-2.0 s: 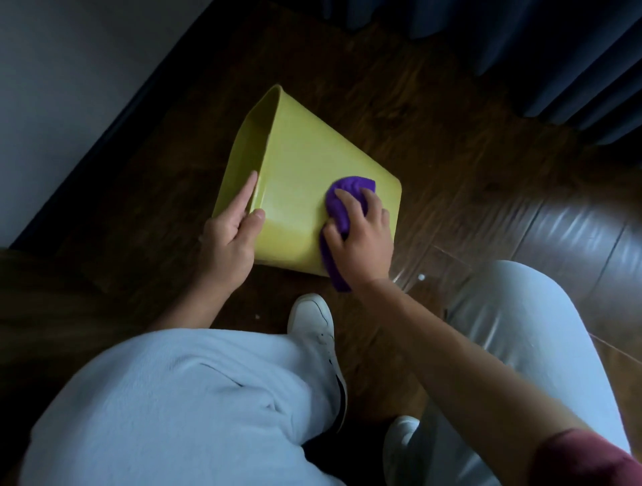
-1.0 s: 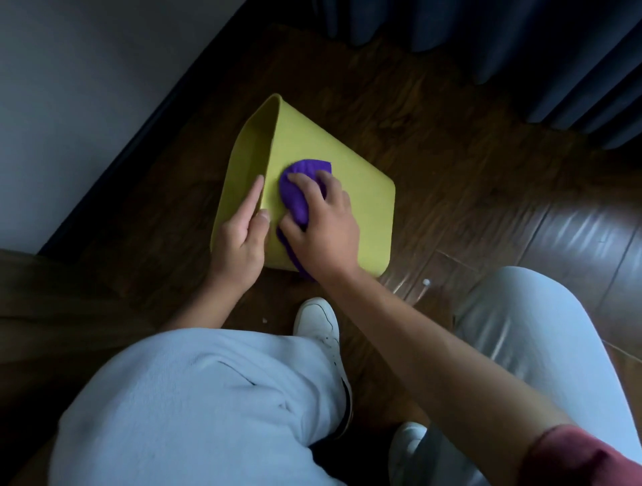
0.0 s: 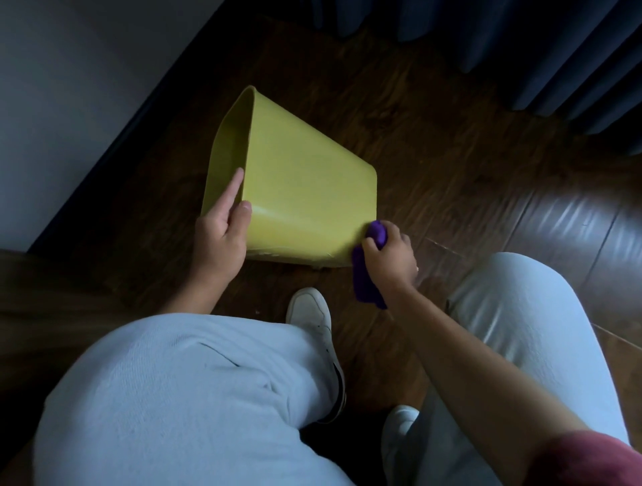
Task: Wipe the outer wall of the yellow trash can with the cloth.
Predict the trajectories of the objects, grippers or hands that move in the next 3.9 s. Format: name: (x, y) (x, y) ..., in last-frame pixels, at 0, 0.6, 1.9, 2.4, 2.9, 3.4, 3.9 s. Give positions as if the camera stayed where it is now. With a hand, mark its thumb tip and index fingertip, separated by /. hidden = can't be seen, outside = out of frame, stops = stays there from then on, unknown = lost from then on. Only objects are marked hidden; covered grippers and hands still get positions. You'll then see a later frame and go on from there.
yellow trash can: (289, 185) (277, 196) (283, 195) (289, 185) (284, 183) (289, 181) (285, 203)
purple cloth: (367, 266) (370, 264) (387, 252) (388, 249) (384, 243) stops
left hand: (241, 202)/(236, 171) (262, 251)/(243, 192) (269, 152)/(270, 102) (236, 146)/(232, 88) (247, 167)/(236, 107) (234, 149)/(239, 112) (217, 156)/(224, 129)
right hand: (370, 239)/(383, 221) (371, 227)/(383, 218) (394, 214)/(404, 204) (398, 212)/(410, 198) (391, 211)/(404, 191) (393, 209)/(406, 186) (398, 207)/(409, 186)

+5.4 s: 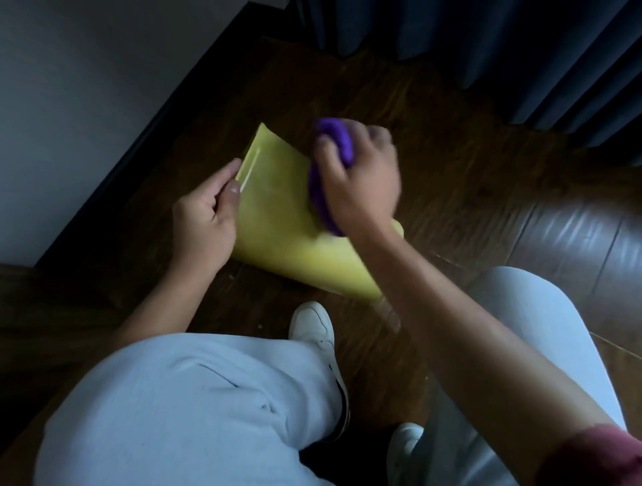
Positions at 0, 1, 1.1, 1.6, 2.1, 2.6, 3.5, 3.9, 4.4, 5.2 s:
purple cloth: (328, 170) (323, 186) (307, 182) (401, 240) (416, 243) (399, 219) (414, 248) (405, 236) (394, 284) (376, 288)
left hand: (231, 184)/(235, 162) (232, 183)/(233, 162) (228, 186)/(230, 165) (210, 195)/(209, 173) (255, 218)/(249, 168) (269, 204)/(262, 153) (249, 160)/(246, 132) (236, 205)/(225, 167) (231, 184)/(223, 153) (216, 159)/(203, 138)
right hand: (329, 139)/(335, 126) (317, 182)/(328, 159) (288, 195)/(296, 165) (408, 205)/(412, 204) (399, 203)/(409, 208) (393, 177)/(394, 171) (421, 209)/(424, 209) (400, 200)/(393, 191) (389, 250)/(403, 235) (373, 253)/(381, 247)

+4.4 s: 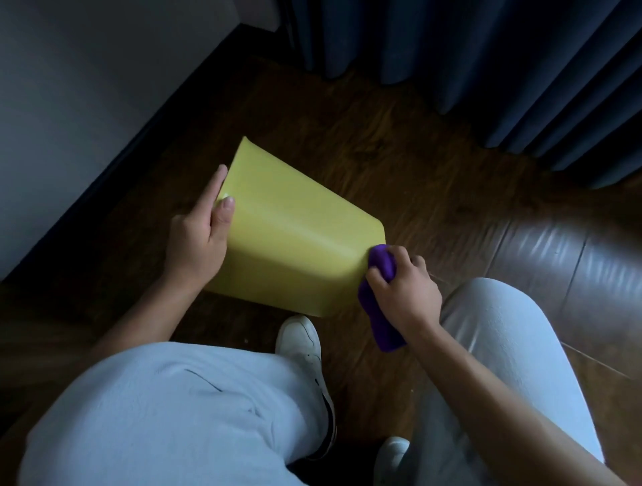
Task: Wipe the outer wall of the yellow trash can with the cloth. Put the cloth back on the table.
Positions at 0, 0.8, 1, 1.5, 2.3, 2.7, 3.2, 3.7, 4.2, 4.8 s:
yellow trash can: (289, 235) (280, 236) (275, 234) (270, 231) (297, 228) (299, 230) (223, 213) (179, 221) (162, 212) (162, 212)
purple cloth: (379, 298) (362, 302) (367, 261) (370, 230) (375, 200) (369, 207) (316, 166) (268, 171) (174, 58) hidden
left hand: (222, 200)/(215, 169) (208, 175)/(195, 154) (207, 173)/(192, 153) (226, 159)/(212, 135) (308, 216)/(318, 174) (209, 230)/(202, 208) (137, 249)/(116, 217) (111, 267)/(71, 245) (91, 143)/(107, 146) unknown
right hand: (375, 265)/(387, 250) (359, 267)/(367, 261) (367, 232)/(380, 213) (368, 192)/(378, 167) (317, 147)/(322, 123) (318, 149)/(324, 123) (264, 141)/(259, 124) (216, 156)/(208, 132) (136, 4)/outside unknown

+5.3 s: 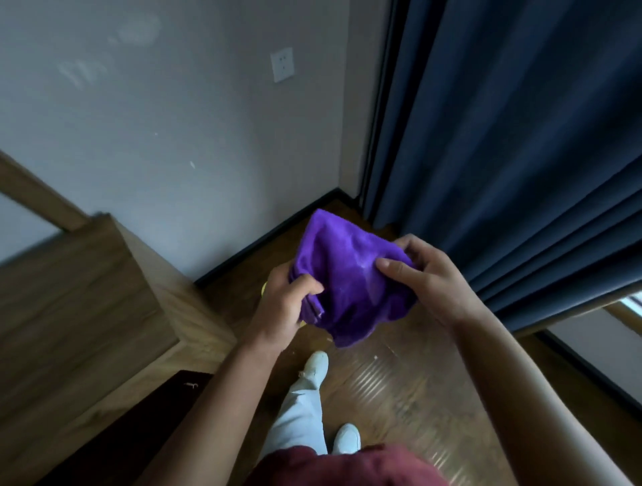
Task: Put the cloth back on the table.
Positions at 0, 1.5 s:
purple cloth: (351, 276) (75, 364)
left hand: (319, 291)/(318, 289) (29, 370)/(34, 361)
right hand: (376, 262)/(385, 262) (110, 330)/(110, 324)

